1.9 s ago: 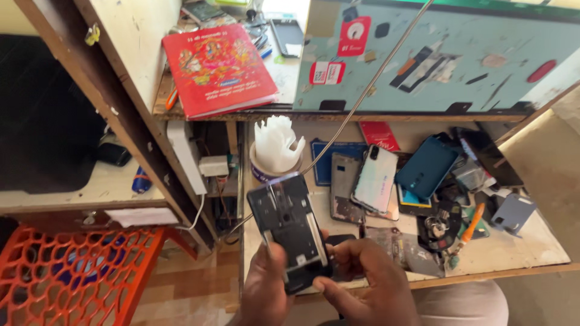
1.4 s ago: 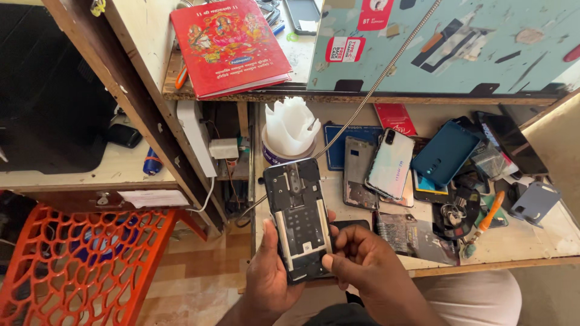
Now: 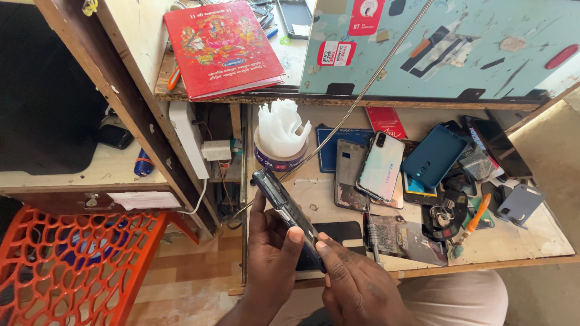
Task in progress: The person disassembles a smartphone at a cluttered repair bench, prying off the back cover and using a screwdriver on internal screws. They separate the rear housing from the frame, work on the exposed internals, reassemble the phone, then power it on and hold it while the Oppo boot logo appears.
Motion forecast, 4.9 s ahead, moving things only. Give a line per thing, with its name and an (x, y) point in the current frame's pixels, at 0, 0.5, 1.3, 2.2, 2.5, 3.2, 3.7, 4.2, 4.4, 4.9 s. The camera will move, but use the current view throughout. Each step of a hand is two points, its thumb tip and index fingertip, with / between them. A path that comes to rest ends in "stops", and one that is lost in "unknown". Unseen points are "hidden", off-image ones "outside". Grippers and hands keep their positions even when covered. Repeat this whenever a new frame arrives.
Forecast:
dark smartphone with exposed internals: (290, 220) (254, 225) (283, 235) (271, 325) (279, 313) outside outside (203, 301) (209, 291) (215, 284)
silver precision screwdriver: (373, 241) (373, 241) (373, 241) (373, 241) (373, 241) (373, 241) (373, 241) (297, 291) (312, 273) (311, 283)
left hand: (295, 230)/(267, 189) (259, 240)/(228, 200) (289, 239)/(263, 213) outside/(232, 284) outside/(245, 277) outside outside (178, 297)/(234, 273) (182, 287)/(231, 257) (193, 274)/(239, 261)
right hand: (334, 275)/(327, 242) (288, 284)/(286, 252) (308, 262)/(302, 247) outside outside/(309, 325) outside outside (282, 297)/(291, 285) (311, 286)/(324, 283) (319, 307)/(318, 285)

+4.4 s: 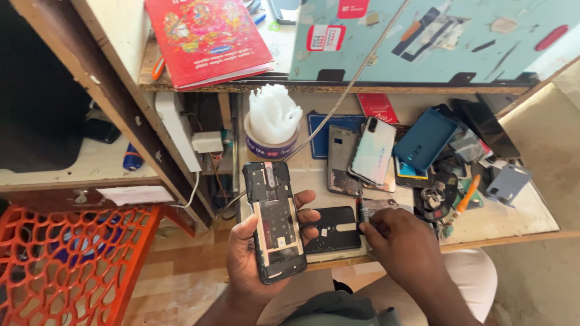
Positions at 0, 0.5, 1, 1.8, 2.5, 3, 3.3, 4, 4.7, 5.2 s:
dark smartphone with exposed internals: (275, 221) (277, 216) (253, 184) (237, 175) (232, 175) (220, 187) (216, 195) (240, 190) (231, 200) (217, 209)
silver precision screwdriver: (364, 216) (373, 221) (296, 243) (274, 237) (275, 241) (273, 252) (296, 244) (374, 254) stops
left hand: (248, 215)/(293, 187) (254, 206)/(300, 193) (233, 175)/(271, 168) (223, 169)/(262, 160) (216, 168)/(257, 158) (203, 181)/(246, 169) (198, 189)/(244, 178) (234, 193)/(218, 155) (246, 213)/(196, 166) (223, 220)/(191, 178)
right hand: (367, 227)/(379, 224) (386, 241)/(383, 219) (296, 237)/(289, 217) (257, 226)/(255, 199) (246, 236)/(248, 206) (247, 252)/(245, 229) (281, 250)/(270, 246) (292, 240)/(285, 221) (270, 244)/(267, 227) (251, 257)/(248, 238)

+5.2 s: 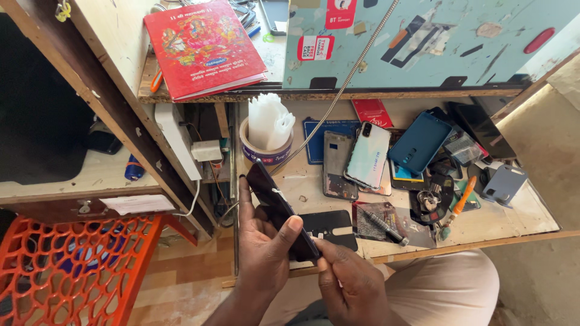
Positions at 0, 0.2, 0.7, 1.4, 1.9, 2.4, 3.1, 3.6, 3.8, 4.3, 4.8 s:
dark smartphone with exposed internals: (283, 209) (282, 217) (297, 242) (343, 255) (356, 266) (364, 280) (354, 308) (340, 302) (340, 311) outside outside
silver precision screwdriver: (382, 225) (382, 225) (382, 225) (382, 225) (382, 225) (382, 225) (382, 225) (382, 225) (382, 225) (382, 225) (453, 293)
left hand: (294, 220)/(247, 178) (291, 226)/(251, 186) (307, 252)/(264, 210) (354, 266)/(300, 221) (380, 282)/(312, 228) (388, 296)/(320, 237) outside/(309, 255) outside/(293, 262) outside/(293, 269) outside/(309, 280) outside/(346, 324)
right hand: (325, 261)/(320, 240) (324, 267)/(318, 245) (340, 296)/(337, 273) (393, 311)/(391, 289) (412, 322)/(404, 299) outside/(404, 306) outside outside/(384, 325) outside outside (470, 307)/(472, 301)

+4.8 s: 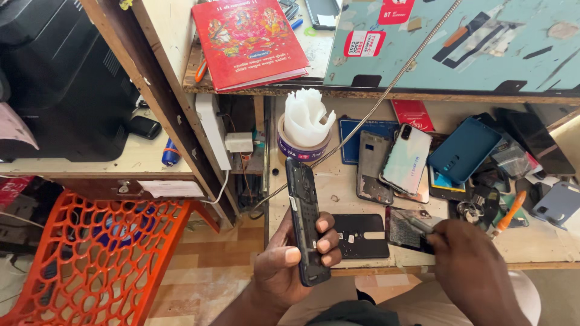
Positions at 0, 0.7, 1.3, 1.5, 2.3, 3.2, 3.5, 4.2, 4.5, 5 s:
dark smartphone with exposed internals: (307, 221) (314, 214) (323, 205) (331, 213) (321, 198) (305, 199) (301, 199) (293, 197) (292, 195) (297, 188)
silver precision screwdriver: (422, 226) (348, 267) (334, 262) (382, 187) (368, 230) (344, 228) (339, 227) (378, 209) (378, 199) (374, 222)
left hand: (293, 255)/(312, 210) (314, 246)/(321, 191) (316, 232)/(328, 175) (323, 239)/(335, 176) (304, 221)/(325, 190) (287, 222)/(310, 189) (284, 222)/(307, 188) (278, 219)/(300, 185) (288, 217)/(295, 172) (305, 213)/(275, 165)
right hand: (434, 237)/(439, 234) (342, 276)/(331, 254) (339, 259)/(332, 241) (365, 195)/(365, 186) (370, 245)/(389, 229) (344, 252)/(346, 232) (340, 251)/(343, 219) (379, 223)/(381, 213) (383, 203)/(384, 196) (323, 235)/(320, 211)

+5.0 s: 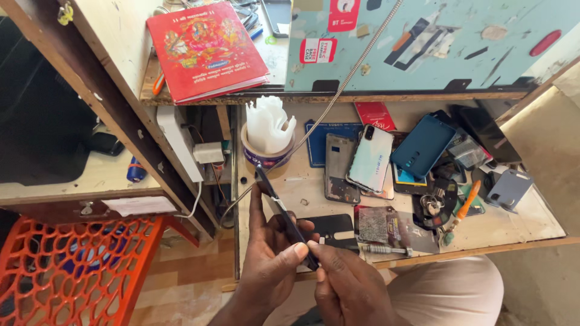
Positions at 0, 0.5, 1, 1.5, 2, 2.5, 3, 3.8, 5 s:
dark smartphone with exposed internals: (286, 217) (292, 224) (306, 219) (324, 217) (330, 210) (335, 206) (335, 199) (357, 192) (335, 225)
left hand: (300, 249)/(259, 189) (309, 262)/(260, 192) (342, 251)/(272, 190) (362, 250)/(287, 191) (371, 248)/(293, 187) (369, 244)/(297, 180) (363, 238)/(299, 173) (370, 231)/(314, 160) (308, 223)/(372, 225)
right hand: (323, 272)/(317, 244) (330, 276)/(322, 249) (339, 245)/(331, 221) (353, 230)/(349, 205) (357, 215)/(354, 198) (359, 200)/(354, 178) (355, 183)/(345, 156) (388, 170)/(376, 150) (419, 221)/(421, 214)

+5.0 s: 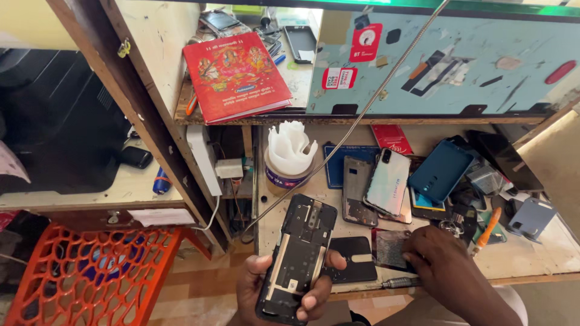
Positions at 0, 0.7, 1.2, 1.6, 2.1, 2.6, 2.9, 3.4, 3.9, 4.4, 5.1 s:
dark smartphone with exposed internals: (296, 259) (317, 252) (328, 260) (326, 257) (315, 255) (312, 248) (314, 226) (300, 234) (291, 241) (278, 250) (277, 255)
silver precision screwdriver: (399, 283) (408, 278) (418, 258) (369, 228) (353, 231) (347, 222) (330, 216) (326, 220) (321, 226) (315, 232) (297, 231)
left hand: (266, 255)/(338, 261) (292, 243)/(337, 234) (310, 237)/(355, 244) (309, 235)/(349, 237) (302, 236)/(343, 243) (297, 231)/(333, 229) (292, 218)/(316, 219) (285, 219)/(306, 223) unknown
right hand: (405, 256)/(408, 247) (425, 286)/(424, 273) (432, 266)/(423, 246) (384, 239)/(383, 223) (370, 241)/(368, 227) (361, 222)/(364, 217) (333, 219)/(339, 212) (324, 232)/(324, 224) (309, 243)/(314, 229) (317, 244)/(315, 228) (300, 247)/(296, 233)

